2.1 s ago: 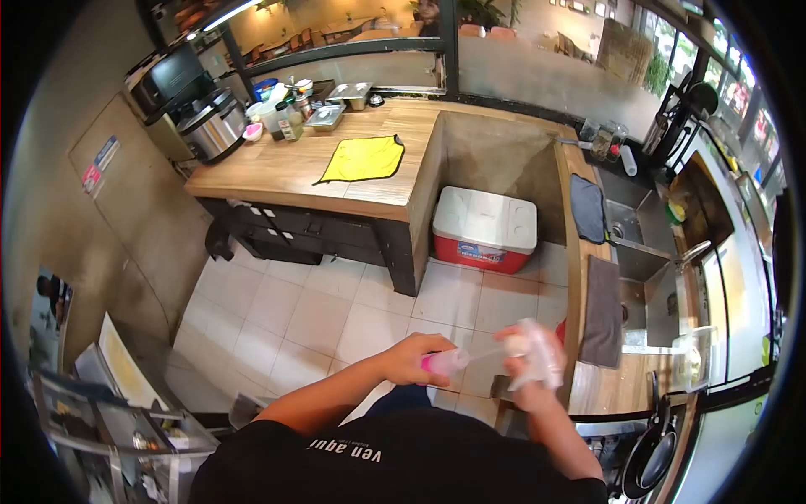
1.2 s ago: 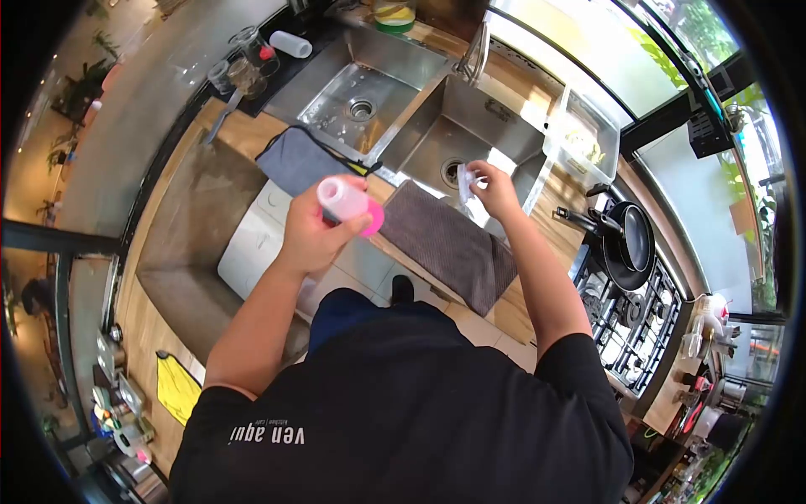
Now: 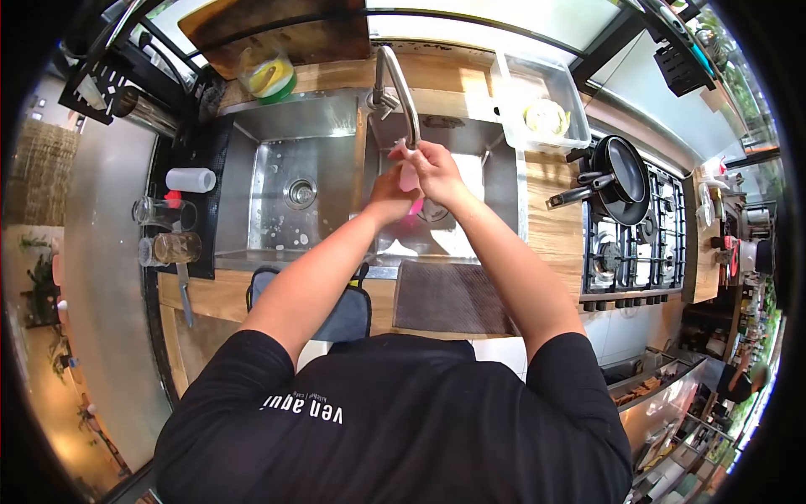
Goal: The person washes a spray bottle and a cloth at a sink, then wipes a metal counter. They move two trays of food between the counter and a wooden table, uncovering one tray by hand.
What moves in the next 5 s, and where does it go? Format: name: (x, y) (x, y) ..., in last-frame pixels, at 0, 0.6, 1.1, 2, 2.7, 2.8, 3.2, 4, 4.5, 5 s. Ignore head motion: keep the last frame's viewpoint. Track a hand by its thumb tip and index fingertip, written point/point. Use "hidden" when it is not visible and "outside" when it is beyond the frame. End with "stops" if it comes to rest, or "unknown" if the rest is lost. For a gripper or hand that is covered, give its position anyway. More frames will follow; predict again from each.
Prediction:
pink spray bottle: (411, 184) (410, 184) (409, 182) (303, 214) (293, 202) (294, 201) (298, 204) (385, 213) (462, 258) (508, 246)
white spray trigger head with tube: hidden hidden hidden hidden (301, 81) (290, 85) (304, 97) (563, 109) (491, 236) (534, 226)
left hand: (426, 181)/(419, 166) (420, 187)/(416, 168) (419, 187)/(414, 171) (317, 216)/(308, 195) (304, 206)/(292, 186) (304, 204)/(292, 184) (313, 207)/(301, 187) (403, 230)/(396, 194) (470, 249)/(480, 225) (497, 242)/(507, 223)
right hand: (405, 146)/(397, 154) (427, 139)/(411, 145) (441, 167)/(433, 162) (406, 201)/(391, 189) (282, 87)/(269, 76) (266, 96)/(259, 81) (284, 101)/(275, 88) (532, 104)/(489, 69) (475, 245)/(488, 213) (520, 249)/(535, 248)

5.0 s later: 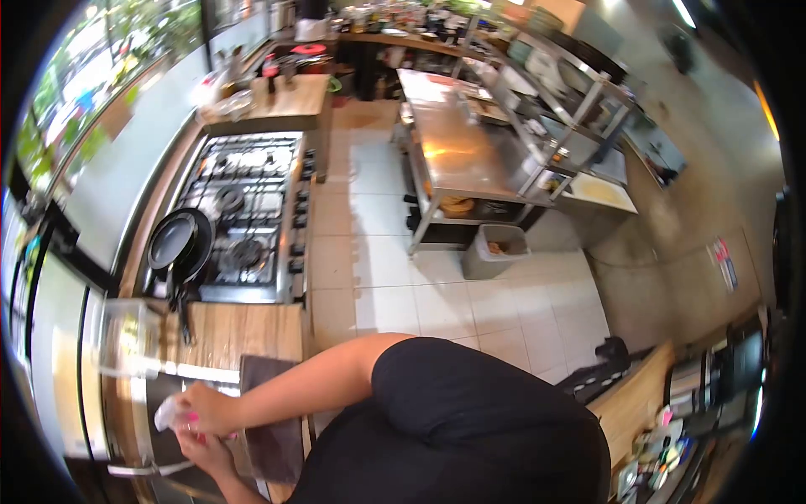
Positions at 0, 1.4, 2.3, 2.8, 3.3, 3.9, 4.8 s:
pink spray bottle: (195, 422) (223, 472) (199, 453) (203, 453) (203, 453) (219, 461) (219, 470)
white spray trigger head with tube: (170, 412) (190, 452) (180, 445) (185, 447) (174, 447) (181, 463) (174, 460)
left hand: (199, 424)/(186, 415) (225, 452)/(213, 442) (188, 439)/(184, 436) (189, 446)/(191, 444) (190, 442)/(190, 445) (197, 451)/(189, 451) (175, 452)/(165, 460)
right hand: (188, 422)/(188, 406) (207, 472)/(194, 463) (179, 457)/(174, 452) (182, 456)/(176, 451) (178, 464)/(184, 459) (188, 471)/(186, 469) (202, 471)/(193, 462)

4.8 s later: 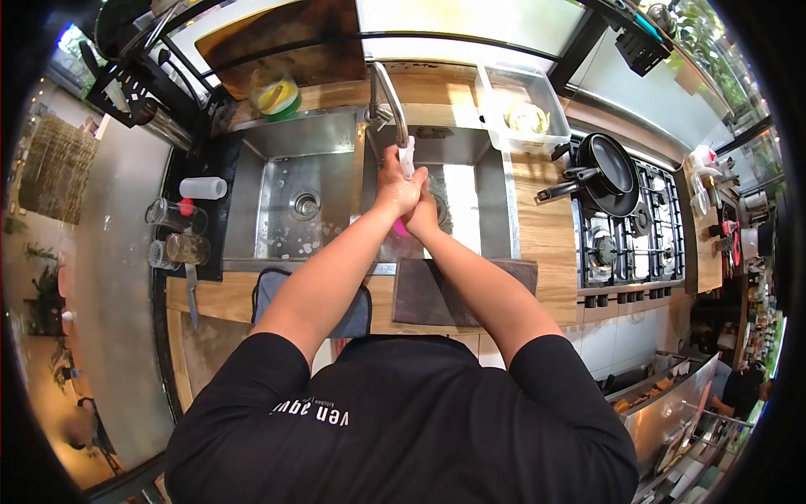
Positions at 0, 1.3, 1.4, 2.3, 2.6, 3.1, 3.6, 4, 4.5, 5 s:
pink spray bottle: (402, 217) (293, 203) (305, 209) (313, 213) (313, 213) (313, 213) (313, 213) (313, 213) (313, 213) (324, 219)
white spray trigger head with tube: (407, 160) (277, 163) (284, 176) (301, 196) (301, 196) (301, 196) (301, 196) (301, 196) (301, 196) (313, 191)
brown cloth: (447, 294) (447, 294) (447, 294) (386, 175) (427, 187) (413, 193) (416, 194) (415, 201) (413, 205) (415, 208)
left hand: (422, 166)/(405, 148) (294, 165)/(286, 150) (300, 175)/(288, 162) (372, 175)/(372, 145) (425, 136)/(432, 144) (422, 164)/(421, 165) (422, 156)/(419, 159) (415, 153)/(407, 155) (300, 205)/(289, 165) (333, 193)/(320, 171)
right hand: (394, 192)/(401, 180) (405, 226)/(400, 214) (419, 266)/(409, 249) (396, 151)/(400, 155) (436, 172)/(452, 154) (417, 148)/(410, 157) (433, 154)/(411, 163) (430, 170)/(419, 170) (438, 184)/(433, 166) (405, 220)/(423, 208)

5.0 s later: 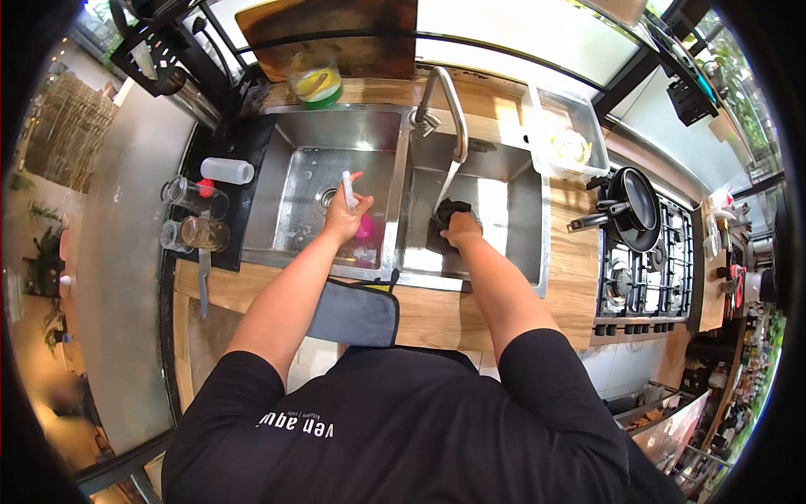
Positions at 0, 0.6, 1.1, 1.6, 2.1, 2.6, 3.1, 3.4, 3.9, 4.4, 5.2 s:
pink spray bottle: (360, 222) (347, 231) (363, 255) (386, 276) (393, 301) (399, 322) (383, 338) (382, 338) (385, 331) (431, 278) (346, 230)
white spray trigger head with tube: (349, 190) (364, 179) (439, 228) (435, 246) (463, 263) (452, 244) (443, 265) (440, 265) (454, 263) (505, 221) (332, 203)
brown cloth: (450, 219) (450, 199) (494, 219) (528, 211) (506, 232) (516, 223) (514, 194) (511, 199) (523, 205) (531, 193) (501, 207)
left hand: (371, 195)/(359, 170) (375, 179)/(382, 162) (448, 236)/(430, 229) (446, 257)/(428, 252) (474, 267)/(458, 267) (466, 247)/(448, 249) (459, 271)/(443, 279) (456, 271)/(439, 278) (467, 268)/(445, 277) (519, 229)/(503, 226) (354, 216)/(335, 190)
right hand: (437, 230)/(455, 220) (510, 172)/(475, 169) (473, 203)/(472, 196) (505, 218)/(496, 189) (509, 207)/(489, 194) (526, 186)/(505, 187) (533, 177)/(518, 171) (532, 180)/(518, 167) (543, 190)/(535, 180) (549, 175)/(541, 174) (510, 218)/(512, 167)

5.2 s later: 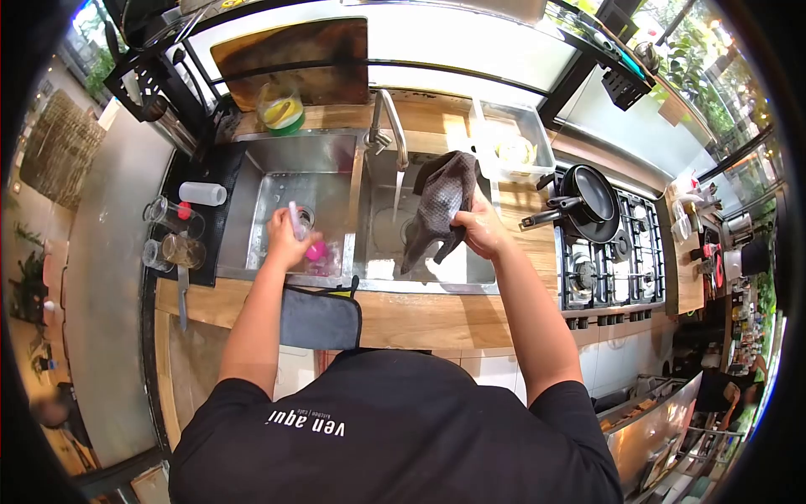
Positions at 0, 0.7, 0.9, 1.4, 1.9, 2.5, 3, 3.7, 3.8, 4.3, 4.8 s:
brown cloth: (440, 205) (435, 212) (407, 219) (411, 228) (408, 239) (416, 219) (419, 216) (405, 217) (405, 214) (402, 215) (408, 221)
left hand: (316, 229)/(298, 206) (446, 201)/(433, 197) (415, 186)/(405, 190) (417, 194)/(411, 196) (415, 201)/(407, 206) (419, 195)/(409, 190) (418, 191)/(418, 188) (407, 179)/(402, 184) (408, 177)/(403, 178) (408, 173)/(399, 174) (421, 180)/(410, 182)
right hand: (450, 215)/(450, 170) (431, 191)/(409, 193) (408, 193)/(396, 190) (412, 191)/(398, 190) (406, 204)/(394, 211) (412, 188)/(392, 197) (410, 188)/(392, 194) (405, 190)/(390, 196) (406, 187)/(388, 189) (408, 183)/(392, 186) (407, 195)/(393, 202)

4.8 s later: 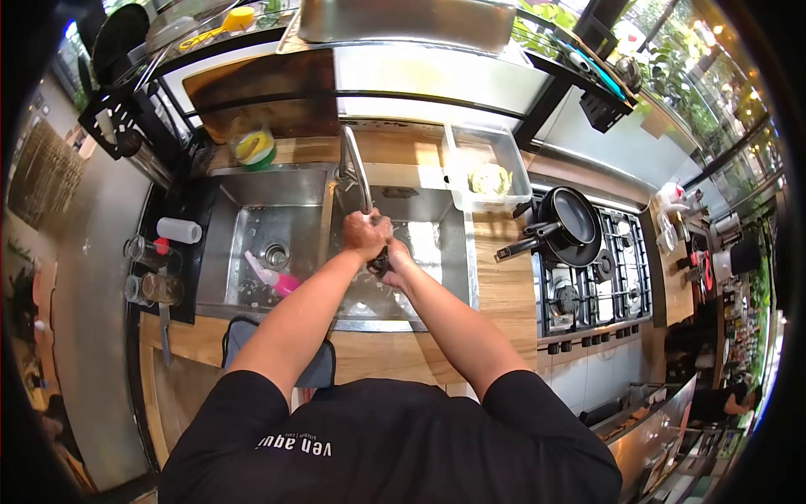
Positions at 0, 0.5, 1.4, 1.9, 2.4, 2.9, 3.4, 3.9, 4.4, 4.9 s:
brown cloth: (379, 258) (379, 265) (378, 270) (383, 269) (379, 258) (395, 254) (363, 232) (386, 245) hidden hidden
left hand: (390, 217)/(379, 219) (393, 220)/(386, 221) (399, 230)/(389, 232) (401, 234)/(393, 232) (385, 281)/(391, 237) (379, 246)/(382, 228) (347, 216)/(375, 217) (400, 248)/(395, 222) (379, 234)/(392, 232) (382, 219)/(378, 224)
right hand: (379, 230)/(365, 237) (386, 220)/(369, 228) (381, 224)/(365, 232) (379, 231)/(365, 236) (385, 249)/(386, 236) (410, 279)/(418, 260) (373, 234)/(374, 210) (400, 216)/(376, 215) (349, 274)/(350, 278) (359, 281)/(352, 277)

